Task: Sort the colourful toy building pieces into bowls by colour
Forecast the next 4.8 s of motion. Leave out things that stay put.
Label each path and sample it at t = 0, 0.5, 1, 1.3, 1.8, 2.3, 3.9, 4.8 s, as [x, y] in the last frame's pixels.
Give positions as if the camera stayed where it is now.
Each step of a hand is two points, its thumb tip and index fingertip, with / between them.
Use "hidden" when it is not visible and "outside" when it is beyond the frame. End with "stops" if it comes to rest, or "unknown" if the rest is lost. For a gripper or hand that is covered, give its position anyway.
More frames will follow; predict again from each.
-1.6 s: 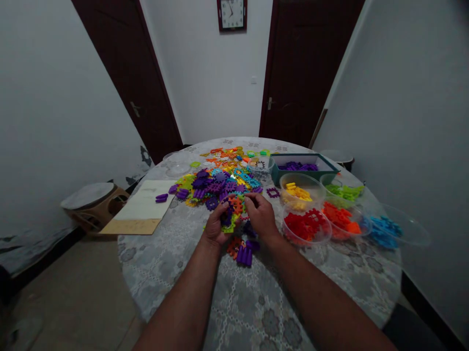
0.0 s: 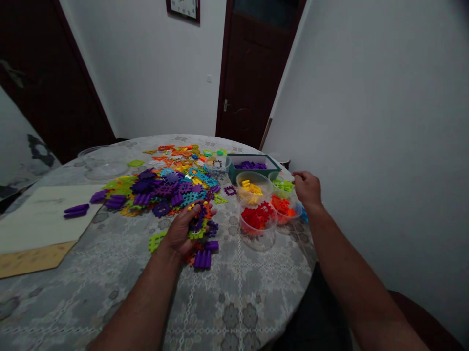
purple square frame piece: hidden hidden hidden hidden [212, 206] [241, 184] hidden hidden
red-orange gear piece: hidden hidden hidden hidden hidden hidden [207, 214] [216, 208]
right hand: [296, 176]/[291, 174] [207, 230]/[205, 206] [209, 220]/[209, 210] [212, 218]/[210, 213] [220, 211]/[219, 201] [247, 181]/[242, 176] [249, 167]/[251, 161] [225, 205]/[221, 204]

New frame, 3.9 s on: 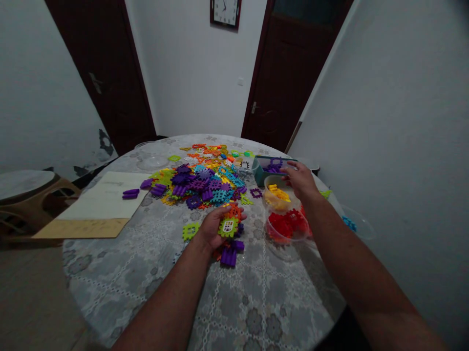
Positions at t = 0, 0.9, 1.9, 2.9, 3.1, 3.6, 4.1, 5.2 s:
handful of mixed toy pieces: [230, 221] hidden [230, 221] [235, 217] [236, 221] [235, 220] [247, 217] hidden
red-orange gear piece: [235, 212] [245, 208] hidden hidden hidden hidden hidden hidden
yellow ridged piece: hidden hidden hidden [239, 208] [242, 212] [275, 188] hidden hidden
right hand: [280, 170]/[282, 164] [254, 206]/[250, 205] [241, 239]/[229, 227] [307, 193]/[303, 187] [269, 209]/[263, 201] [278, 191]/[275, 187] [260, 216]/[252, 206] [273, 244]/[263, 233]

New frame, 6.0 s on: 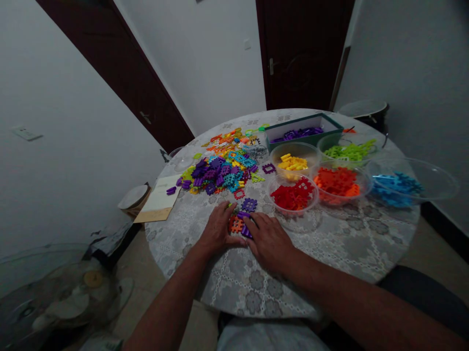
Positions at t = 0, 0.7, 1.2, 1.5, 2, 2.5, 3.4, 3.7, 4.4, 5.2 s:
purple ridged block: [247, 230] [250, 222] [249, 222] [250, 222] [249, 221] [251, 221] [251, 219] [247, 218] hidden hidden
lime green square piece: hidden hidden [235, 213] [235, 216] [234, 218] [233, 217] [219, 199] [218, 199] [220, 200] [223, 199]
orange gear piece: [236, 225] [240, 216] [241, 216] [242, 217] [239, 214] [240, 213] [227, 196] [220, 192] [223, 192] [226, 194]
left hand: [246, 244]/[237, 206] [248, 231]/[245, 197] [248, 227]/[241, 195] [247, 226]/[241, 198] [242, 220]/[240, 199] [244, 220]/[236, 200] [232, 197]/[217, 188] [216, 185]/[216, 185] [211, 185]/[218, 183] [213, 183]/[219, 183]
right hand: [249, 238]/[243, 219] [253, 225]/[247, 215] [253, 226]/[246, 214] [253, 226]/[245, 214] [254, 225]/[247, 214] [254, 225]/[247, 215] [250, 225]/[245, 214] [250, 224]/[243, 215] [278, 125]/[279, 125] [250, 206]/[249, 201]

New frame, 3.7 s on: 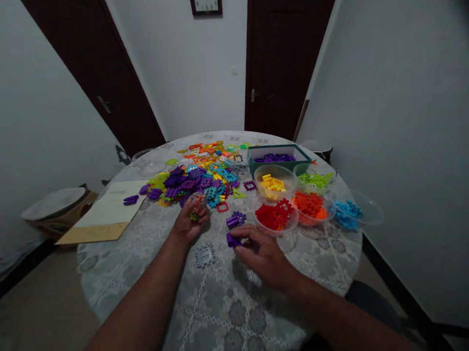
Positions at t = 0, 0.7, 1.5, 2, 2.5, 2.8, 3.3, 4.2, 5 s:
purple gear and ridged pieces: [236, 219] [236, 219] [232, 221] [240, 175] hidden hidden hidden hidden hidden
orange gear piece: [198, 208] [195, 208] [196, 212] [196, 210] [197, 210] [197, 211] [197, 212] [199, 213] [197, 220]
grey square frame piece: [204, 255] [204, 255] [204, 255] [204, 255] [204, 255] [204, 255] [207, 237] [211, 208] [204, 207]
left hand: [200, 199]/[197, 200] [191, 199]/[199, 197] [194, 197]/[201, 197] [196, 198]/[203, 197] [196, 197]/[203, 198] [196, 197]/[203, 198] [197, 197]/[204, 198] [200, 200]/[206, 199] [205, 203]/[206, 205]
right hand: [237, 246]/[230, 236] [266, 149]/[267, 149] [232, 225]/[230, 220] [238, 182]/[237, 176] [246, 162]/[244, 157] [203, 257]/[195, 245] [210, 237]/[205, 240] [217, 206]/[207, 208] [209, 219]/[203, 222]

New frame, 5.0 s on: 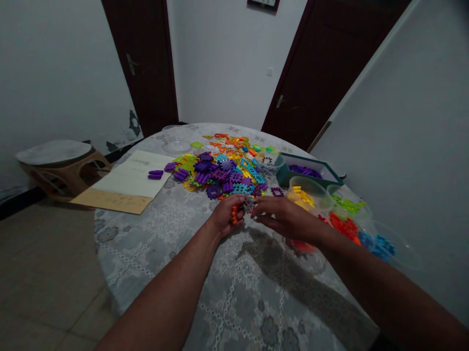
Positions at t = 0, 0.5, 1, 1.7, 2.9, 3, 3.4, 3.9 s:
orange gear piece: [234, 215] [237, 215] [237, 210] [238, 209] [355, 217] hidden hidden hidden
grey square frame piece: [249, 205] [263, 174] hidden hidden hidden hidden hidden hidden
left hand: [246, 200]/[244, 202] [248, 198]/[251, 195] [242, 195]/[248, 197] [236, 191]/[246, 192] [244, 193]/[256, 195] [244, 193]/[256, 196] [241, 190]/[256, 197] [242, 190]/[255, 196]
right hand: [257, 219]/[249, 221] [260, 182]/[264, 191] [272, 151]/[273, 152] [238, 221]/[232, 201] [363, 222]/[357, 212] [367, 226]/[360, 215] [322, 229]/[311, 219] [242, 222]/[238, 207]

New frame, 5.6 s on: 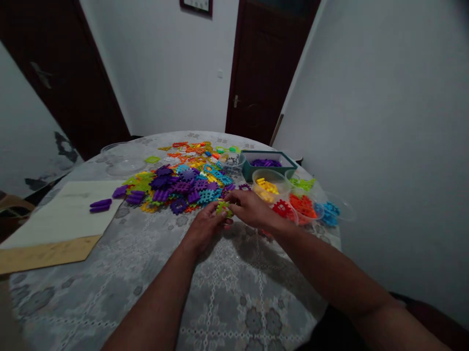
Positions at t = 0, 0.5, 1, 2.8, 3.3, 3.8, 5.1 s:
lime green square piece: [224, 209] [296, 177] hidden hidden hidden hidden hidden
pile of mixed toy pieces: [172, 188] [172, 188] [172, 188] [184, 191] [187, 191] [193, 193] [209, 207]
left hand: [231, 212]/[229, 204] [233, 213]/[229, 207] [236, 219]/[232, 213] [145, 191]/[137, 183] [159, 187]/[153, 182] [169, 191]/[163, 186] [201, 219]/[199, 209]
right hand: [232, 207]/[224, 205] [302, 176]/[299, 172] [299, 211]/[290, 203] [255, 271]/[245, 271] [257, 266]/[248, 270] [255, 269]/[245, 273] [254, 272]/[246, 277]

